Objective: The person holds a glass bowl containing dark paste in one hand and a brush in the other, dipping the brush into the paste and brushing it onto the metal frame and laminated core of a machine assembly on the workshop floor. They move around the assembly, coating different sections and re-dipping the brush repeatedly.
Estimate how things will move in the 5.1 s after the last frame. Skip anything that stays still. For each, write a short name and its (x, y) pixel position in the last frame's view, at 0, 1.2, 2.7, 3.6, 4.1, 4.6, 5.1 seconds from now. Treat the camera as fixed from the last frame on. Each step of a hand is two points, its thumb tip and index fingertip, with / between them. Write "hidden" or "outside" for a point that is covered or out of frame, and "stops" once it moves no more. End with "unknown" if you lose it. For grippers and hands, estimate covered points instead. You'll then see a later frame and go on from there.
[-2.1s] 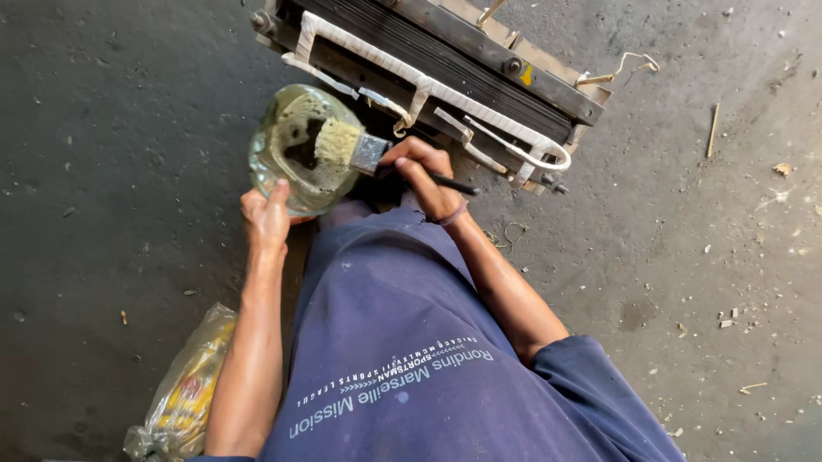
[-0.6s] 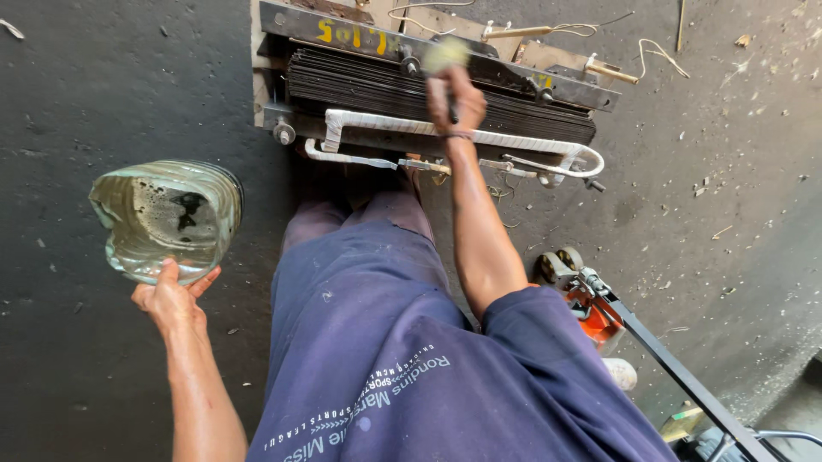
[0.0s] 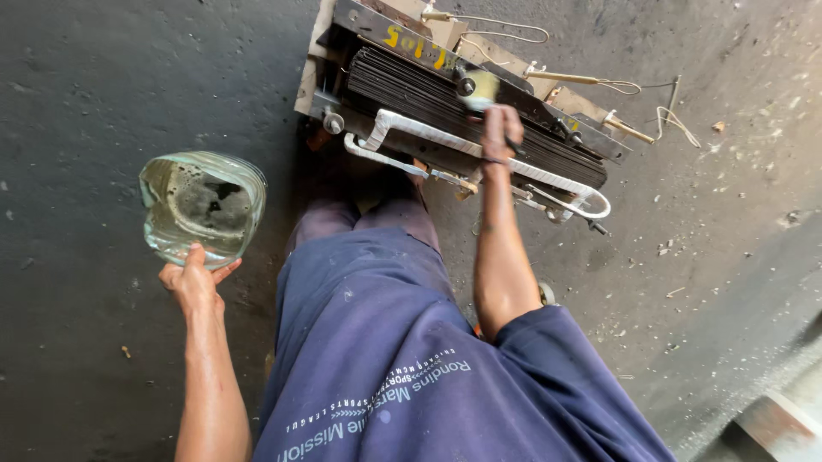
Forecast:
translucent cut plastic container: (203, 209) (254, 218) (269, 239) (273, 233) (266, 232) (272, 238) (257, 239)
black-handled paintbrush: (489, 109) (453, 30) (401, 38) (394, 33) outside (387, 19) (427, 85)
left hand: (198, 240)/(199, 245) (255, 249)/(260, 244) (275, 270)/(278, 265) (278, 265)/(281, 261) (275, 263)/(279, 261) (281, 270)/(283, 265) (263, 271)/(264, 262)
right hand: (487, 91)/(479, 97) outside/(438, 13) (377, 33)/(397, 46) (357, 3)/(369, 11) outside (358, 21)/(372, 22) (410, 83)/(419, 81)

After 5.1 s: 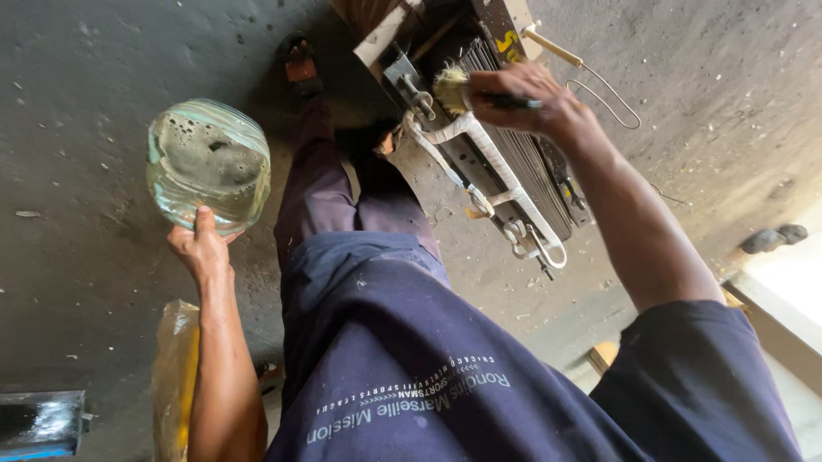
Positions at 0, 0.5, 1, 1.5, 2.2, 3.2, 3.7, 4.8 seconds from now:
translucent cut plastic container: (208, 168) (180, 168) (182, 201) (206, 233) (230, 218) (332, 188) (301, 170) (237, 191)
black-handled paintbrush: (482, 95) (509, 97) (525, 151) (553, 186) (565, 212) (388, 241) (404, 226) (497, 30)
left hand: (205, 209)/(206, 198) (184, 208)/(182, 203) (192, 241)/(178, 238) (217, 270)/(198, 273) (238, 257)/(224, 246) (312, 217)/(316, 216) (293, 204)/(299, 199) (253, 227)/(254, 221)
right hand: (468, 86)/(474, 86) (494, 90)/(506, 94) (503, 135)/(515, 135) (541, 170)/(545, 165) (568, 203)/(575, 203) (378, 245)/(375, 237) (424, 239)/(419, 229) (475, 44)/(473, 31)

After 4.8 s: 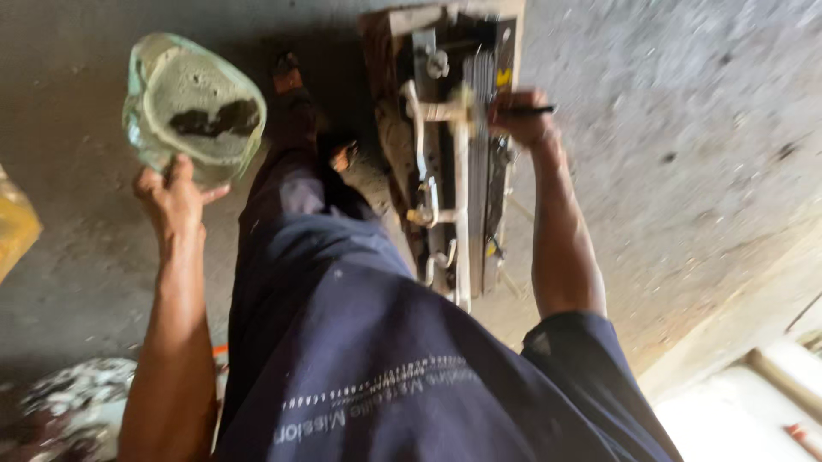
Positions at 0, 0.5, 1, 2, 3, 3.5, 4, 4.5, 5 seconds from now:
translucent cut plastic container: (194, 109) (194, 130) (189, 158) (194, 212) (195, 285) (218, 323) (216, 331) (190, 317) (166, 304)
black-handled paintbrush: (498, 112) (480, 81) (481, 170) (510, 153) (537, 162) (534, 169) (495, 162) (432, 213) (425, 231)
left hand: (185, 153)/(187, 151) (185, 172)/(187, 173) (188, 198)/(188, 195) (197, 250)/(200, 243) (209, 322)/(205, 312) (225, 359)/(215, 348) (229, 361)/(218, 355) (196, 351)/(189, 341) (171, 344)/(157, 335)
right hand: (478, 113)/(481, 103) (478, 96)/(485, 92) (473, 171)/(481, 167) (503, 157)/(509, 159) (497, 162)/(501, 158) (504, 164)/(515, 159) (473, 176)/(482, 167) (415, 207)/(440, 198) (420, 229)/(434, 226)

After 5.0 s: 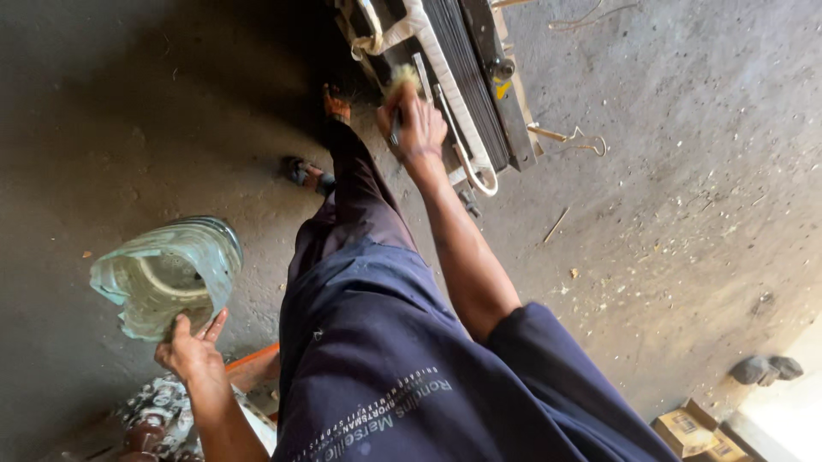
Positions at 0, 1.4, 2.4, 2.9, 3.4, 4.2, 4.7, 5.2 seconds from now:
translucent cut plastic container: (168, 276) (151, 295) (237, 292) (317, 335) (408, 346) (441, 358) (435, 360) (461, 354)
black-handled paintbrush: (399, 105) (430, 120) (570, 147) (541, 125) (403, 93) (502, 169) (509, 104) (493, 145)
left hand: (181, 315)/(171, 311) (162, 332)/(153, 334) (253, 319)/(250, 318) (338, 352)/(332, 348) (428, 358)/(428, 360) (463, 367)/(460, 364) (458, 369)/(452, 369) (485, 363)/(482, 359)
right hand: (392, 104)/(408, 95) (410, 142)/(420, 133) (545, 146)/(553, 144) (529, 108)/(536, 115) (404, 107)/(420, 80) (506, 163)/(511, 161) (503, 109)/(498, 114) (489, 125)/(482, 131)

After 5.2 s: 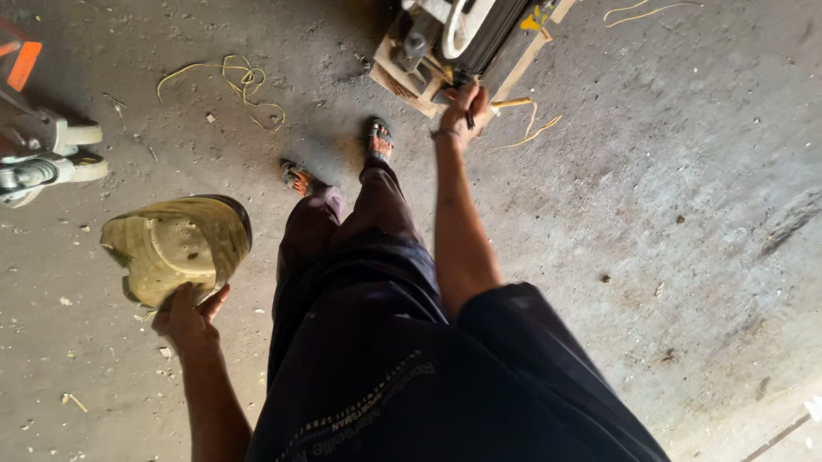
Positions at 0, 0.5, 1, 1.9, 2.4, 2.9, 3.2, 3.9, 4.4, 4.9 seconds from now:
translucent cut plastic container: (177, 249) (215, 247) (257, 201) (326, 145) (294, 134) (258, 215) (260, 265) (366, 331) (392, 348) (403, 330)
black-handled paintbrush: (462, 98) (446, 96) (434, 90) (375, 167) (501, 117) (542, 32) (519, 49) (516, 39) (526, 33) (520, 33)
left hand: (188, 285)/(189, 283) (218, 282)/(220, 280) (257, 240)/(260, 238) (308, 168)/(300, 179) (282, 173)/(288, 173) (258, 247)/(262, 242) (271, 296)/(273, 291) (381, 354)/(382, 348) (412, 364)/(411, 362) (427, 349)/(428, 347)
right hand: (484, 71)/(469, 77) (465, 74)/(446, 71) (428, 92)/(427, 88) (371, 179)/(370, 168) (492, 110)/(485, 112) (501, 53)/(501, 53) (479, 57)/(487, 56) (480, 54)/(484, 50) (493, 33)/(492, 31) (508, 51)/(513, 50)

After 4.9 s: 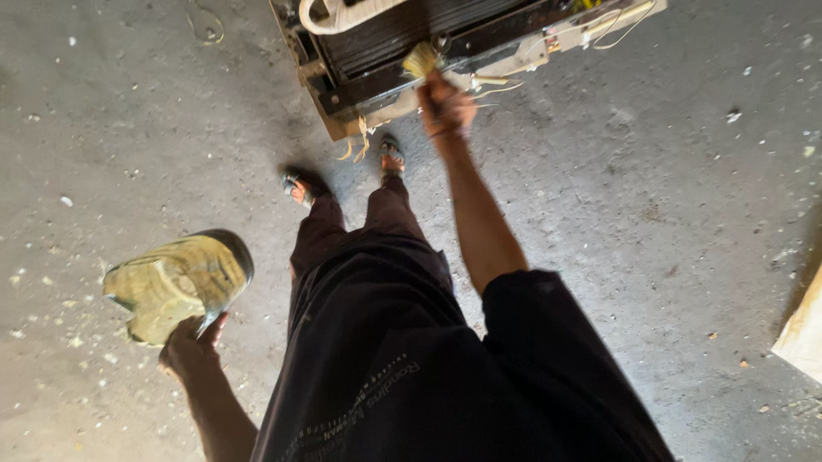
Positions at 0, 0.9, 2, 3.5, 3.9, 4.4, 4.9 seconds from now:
translucent cut plastic container: (177, 285) (270, 311) (401, 325) (442, 299) (417, 292) (419, 301) (434, 304)
black-handled paintbrush: (434, 85) (539, 28) outside outside outside outside outside
left hand: (187, 317)/(192, 318) (291, 338)/(293, 334) (411, 344)/(413, 331) (455, 313)/(452, 302) (438, 303)/(433, 308) (439, 309)/(438, 312) (454, 314)/(453, 315)
right hand: (417, 92)/(423, 96) (495, 3)/(501, 4) outside outside outside outside outside

